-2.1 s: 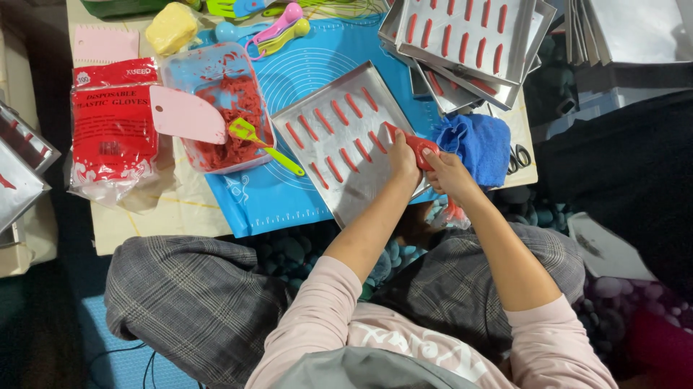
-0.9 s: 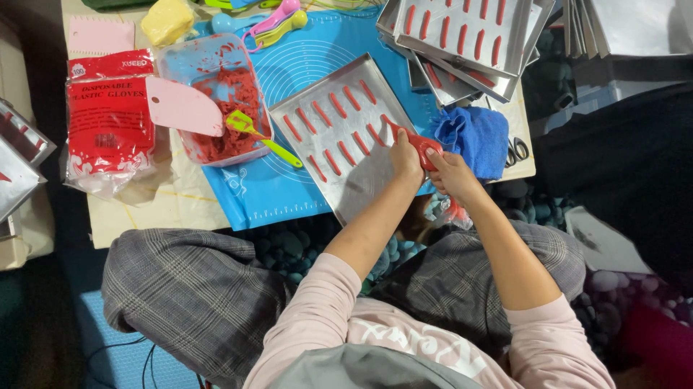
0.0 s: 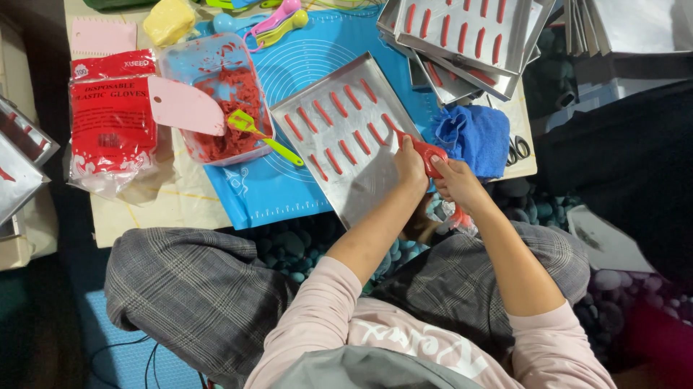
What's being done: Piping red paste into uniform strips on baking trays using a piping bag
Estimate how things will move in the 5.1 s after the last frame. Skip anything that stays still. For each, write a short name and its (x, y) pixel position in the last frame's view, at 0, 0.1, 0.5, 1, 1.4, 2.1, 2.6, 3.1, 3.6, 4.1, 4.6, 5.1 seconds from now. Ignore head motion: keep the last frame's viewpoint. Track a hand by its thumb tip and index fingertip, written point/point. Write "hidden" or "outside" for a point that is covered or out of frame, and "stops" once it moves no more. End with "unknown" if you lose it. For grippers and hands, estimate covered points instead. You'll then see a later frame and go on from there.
piping bag of red paste: (429, 158) (429, 158) (428, 159) (429, 160) (417, 166) (282, 204) (267, 198) (285, 182) (232, 185) (241, 176) (246, 173) (252, 173)
lime green spatula: (266, 139) (266, 139) (266, 139) (266, 139) (266, 139) (266, 139) (290, 117) (327, 73) (318, 101) (331, 105) (384, 107) (374, 168)
left hand: (408, 134)/(419, 141) (408, 134)/(420, 142) (407, 136)/(417, 142) (409, 137)/(418, 144) (433, 155)/(416, 155) (300, 197)/(290, 200) (289, 194)/(279, 197) (298, 203)/(287, 181) (259, 182)/(245, 183) (269, 174)/(255, 172) (273, 174)/(259, 173) (279, 175)/(264, 174)
right hand: (435, 157)/(436, 171) (436, 157)/(436, 171) (435, 158)/(435, 171) (436, 159)/(437, 172) (456, 163)/(446, 178) (338, 159)/(337, 135) (319, 125)/(313, 114) (389, 63)/(376, 63) (348, 91)/(346, 88) (355, 93)/(349, 96) (425, 93)/(410, 89) (390, 167)/(390, 165)

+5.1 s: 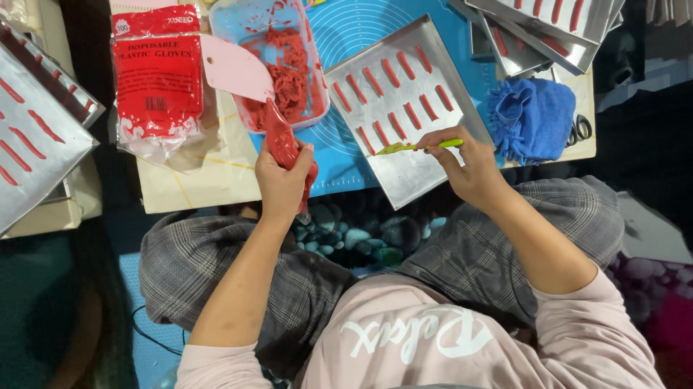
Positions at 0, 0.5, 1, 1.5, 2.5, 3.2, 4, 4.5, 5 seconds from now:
piping bag of red paste: (284, 146) (288, 154) (294, 156) (292, 156) (292, 156) (296, 158) (272, 160) (264, 160) (264, 159)
lime green spatula: (420, 146) (432, 116) (427, 117) (428, 113) (413, 104) (430, 127) (350, 39) (331, 67) (316, 126)
left hand: (311, 149)/(295, 148) (314, 158)/(299, 159) (321, 160)/(306, 160) (318, 161)/(304, 162) (316, 163)/(306, 158) (323, 163)/(308, 162) (295, 160)/(284, 157) (288, 159)/(277, 157) (294, 157)/(280, 160)
right hand: (432, 144)/(432, 142) (464, 95)/(459, 96) (458, 98)/(455, 97) (472, 94)/(470, 93) (439, 74)/(439, 77) (465, 96)/(463, 97) (390, 22)/(387, 19) (352, 59)/(353, 53) (339, 134)/(328, 124)

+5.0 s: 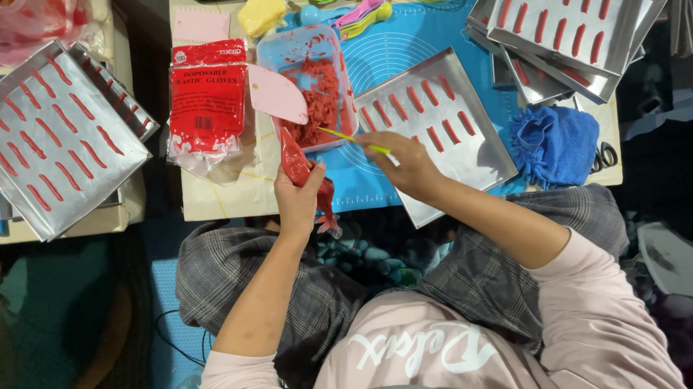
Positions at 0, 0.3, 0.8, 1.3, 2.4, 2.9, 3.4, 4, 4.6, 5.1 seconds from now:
piping bag of red paste: (297, 166) (299, 166) (298, 167) (301, 166) (294, 167) (308, 166) (370, 157) (403, 142) (396, 139) (393, 148)
lime green spatula: (349, 138) (411, 108) (458, 143) (454, 148) (491, 110) (357, 70) (348, 62) stops
left hand: (325, 167)/(311, 168) (328, 166)/(315, 169) (327, 165)/(311, 166) (328, 166)/(313, 168) (317, 169)/(307, 165) (329, 164)/(320, 162) (373, 131)/(359, 129) (435, 141)/(447, 174) (424, 140)/(416, 159) (418, 142)/(407, 140)
right hand: (369, 147)/(359, 137) (457, 86)/(434, 87) (499, 124)/(492, 124) (490, 131)/(484, 131) (545, 94)/(540, 90) (388, 60)/(381, 48) (389, 192)/(388, 187) (427, 186)/(431, 200) (428, 198)/(438, 217) (422, 206)/(423, 218)

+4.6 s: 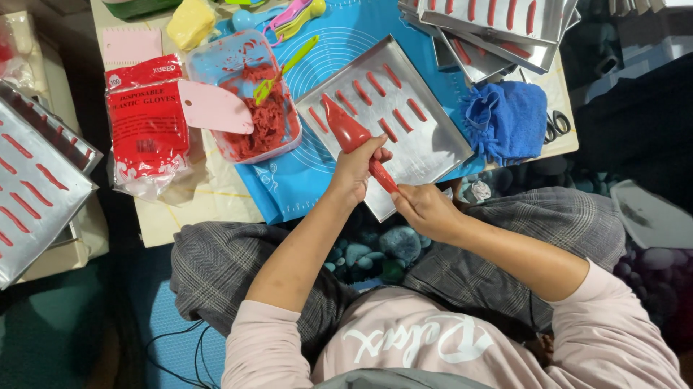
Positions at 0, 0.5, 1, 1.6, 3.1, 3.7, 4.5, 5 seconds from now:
piping bag of red paste: (354, 138) (354, 148) (357, 167) (381, 171) (383, 173) (375, 171) stops
left hand: (382, 136)/(377, 156) (375, 139)/(366, 138) (377, 156)/(365, 152) (423, 165)/(424, 187) (404, 169)/(398, 171) (389, 159)/(392, 170) stops
right hand: (393, 192)/(405, 210) (391, 200)/(393, 212) (395, 206)/(398, 217) (416, 195)/(421, 223) (393, 194)/(404, 211) (386, 193)/(394, 209) stops

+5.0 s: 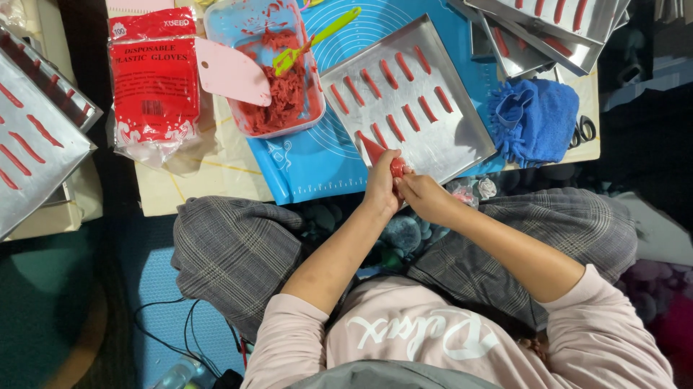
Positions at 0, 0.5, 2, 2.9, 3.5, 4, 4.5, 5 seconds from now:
piping bag of red paste: (384, 158) (384, 159) (389, 173) (390, 175) (390, 174) (399, 172) (327, 168) (275, 147)
lime green spatula: (315, 41) (315, 41) (315, 41) (315, 41) (315, 41) (315, 41) (315, 41) (314, 26)
left hand: (398, 147)/(402, 161) (397, 149)/(401, 162) (401, 165)/(407, 178) (403, 168)/(409, 180) (404, 167)/(407, 179) (414, 161)/(415, 174) (351, 164)/(337, 162) (297, 138)/(288, 139)
right hand: (395, 183)/(401, 200) (396, 185)/(403, 202) (402, 198)/(410, 216) (404, 200)/(410, 219) (403, 195)/(408, 217) (410, 191)/(415, 213) (418, 141)/(410, 143) (330, 25)/(330, 10)

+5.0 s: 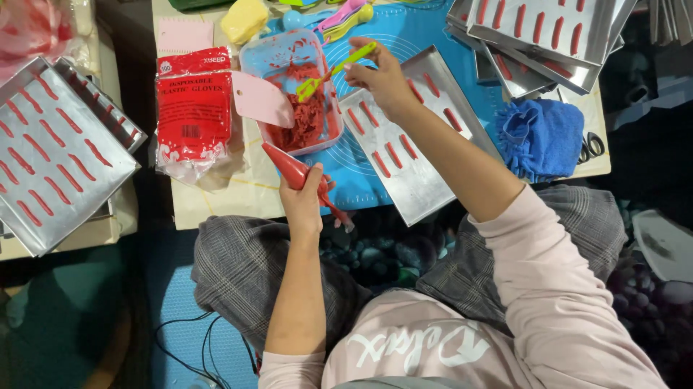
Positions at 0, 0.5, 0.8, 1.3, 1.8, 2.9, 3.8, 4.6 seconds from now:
piping bag of red paste: (298, 175) (288, 168) (291, 166) (227, 131) (236, 86) (216, 92) (266, 94) (228, 96)
lime green spatula: (337, 69) (346, 88) (336, 93) (321, 74) (313, 81) (366, 88) (361, 99) (432, 157)
pink curved dough scraper: (262, 99) (262, 99) (262, 99) (262, 99) (268, 94) (257, 79) (287, 85) (268, 97)
left hand: (318, 167)/(310, 168) (309, 162)/(303, 160) (310, 158)/(303, 155) (252, 126)/(240, 126) (252, 99)/(237, 88) (241, 91)/(215, 79) (281, 99)/(264, 88) (245, 106)/(228, 99)
right hand: (351, 65)/(351, 51) (366, 74)/(365, 65) (352, 101)/(345, 88) (342, 69)/(336, 62) (330, 81)/(324, 71) (396, 79)/(395, 73) (388, 93)/(388, 86) (447, 146)/(454, 144)

